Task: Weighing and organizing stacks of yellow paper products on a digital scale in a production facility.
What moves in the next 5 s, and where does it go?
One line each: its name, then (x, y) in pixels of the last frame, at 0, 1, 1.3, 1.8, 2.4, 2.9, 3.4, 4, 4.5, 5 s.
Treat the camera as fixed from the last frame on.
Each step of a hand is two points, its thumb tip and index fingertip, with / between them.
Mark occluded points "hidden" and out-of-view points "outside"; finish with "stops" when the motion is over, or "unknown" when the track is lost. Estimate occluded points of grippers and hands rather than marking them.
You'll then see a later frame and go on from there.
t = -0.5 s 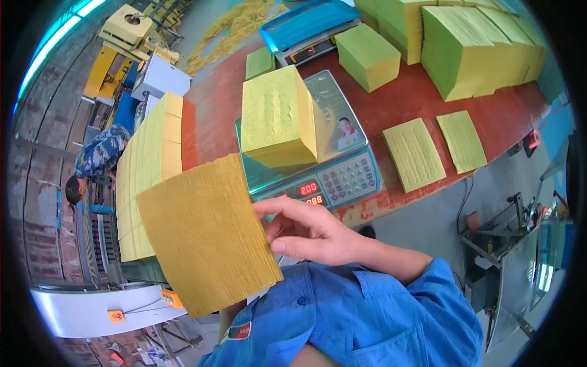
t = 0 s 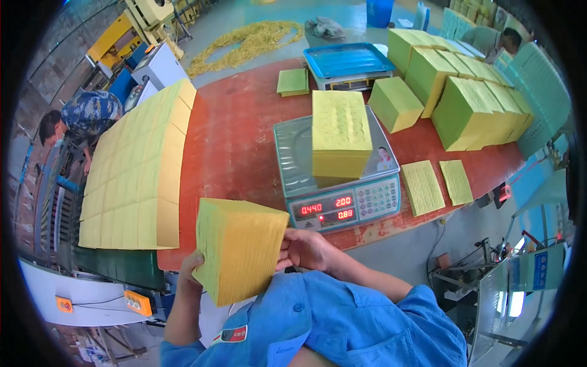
thick stack of yellow embossed paper: (238, 250) (238, 225) (221, 222) (258, 178) (347, 102) (341, 102) (334, 104) (322, 103) (322, 101) (320, 98)
left hand: (197, 258)/(216, 238) (216, 236)/(216, 207) (211, 252)/(202, 223) (216, 167)/(250, 154) (316, 64)/(329, 77) (311, 67)/(326, 79) (305, 114)/(311, 111) (294, 104)/(303, 101) (291, 107)/(299, 103) (283, 154)/(289, 141)
right hand: (285, 231)/(263, 239) (293, 235)/(278, 224) (261, 233)/(250, 226) (328, 194)/(327, 174) (380, 104)/(368, 102) (374, 108)/(366, 103) (369, 112)/(356, 105) (356, 94)/(341, 88) (363, 97)/(350, 92) (397, 191)/(385, 178)

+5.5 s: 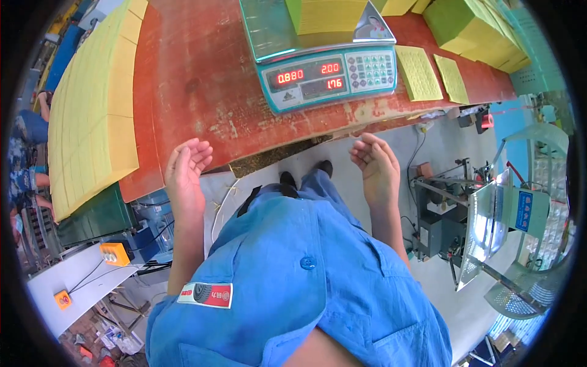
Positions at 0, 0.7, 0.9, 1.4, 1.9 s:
left hand: (184, 149)/(196, 141) (340, 114)/(350, 114) (400, 111)/(401, 111) (412, 101)/(417, 86) (424, 100)/(427, 93)
right hand: (378, 146)/(367, 137) (414, 135)/(405, 127) (434, 131)/(426, 123) (446, 140)/(441, 133) (446, 136)/(438, 130)

